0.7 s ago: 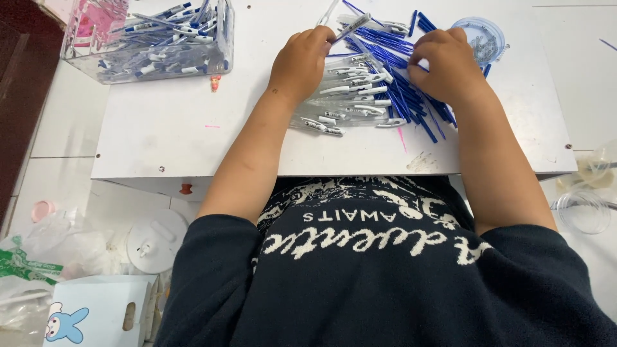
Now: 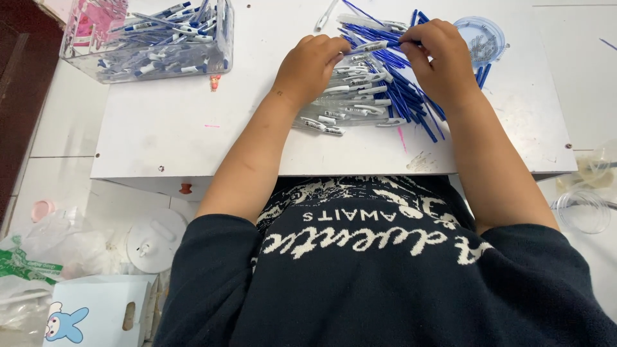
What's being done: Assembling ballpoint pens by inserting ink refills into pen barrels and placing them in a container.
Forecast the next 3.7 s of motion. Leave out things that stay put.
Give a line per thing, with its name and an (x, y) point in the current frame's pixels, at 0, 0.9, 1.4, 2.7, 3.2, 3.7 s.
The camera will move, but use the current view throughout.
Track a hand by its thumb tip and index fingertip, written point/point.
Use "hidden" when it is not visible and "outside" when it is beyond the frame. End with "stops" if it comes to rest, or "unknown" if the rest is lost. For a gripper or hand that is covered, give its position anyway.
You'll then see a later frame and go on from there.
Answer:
clear pen barrel with white clip: (366, 48) (334, 9) (178, 21) hidden hidden hidden
clear pen barrel with white clip: hidden hidden hidden (338, 62) (343, 49) (367, 50)
left hand: (338, 57)/(349, 51) (317, 24)/(324, 14) outside/(184, 2) (313, 63)/(317, 67) (313, 53)/(320, 55) (331, 51)/(339, 53)
right hand: (405, 44)/(400, 43) (421, 27)/(430, 5) (479, 1)/outside (474, 28)/(471, 28) (462, 12)/(460, 10) (399, 45)/(394, 44)

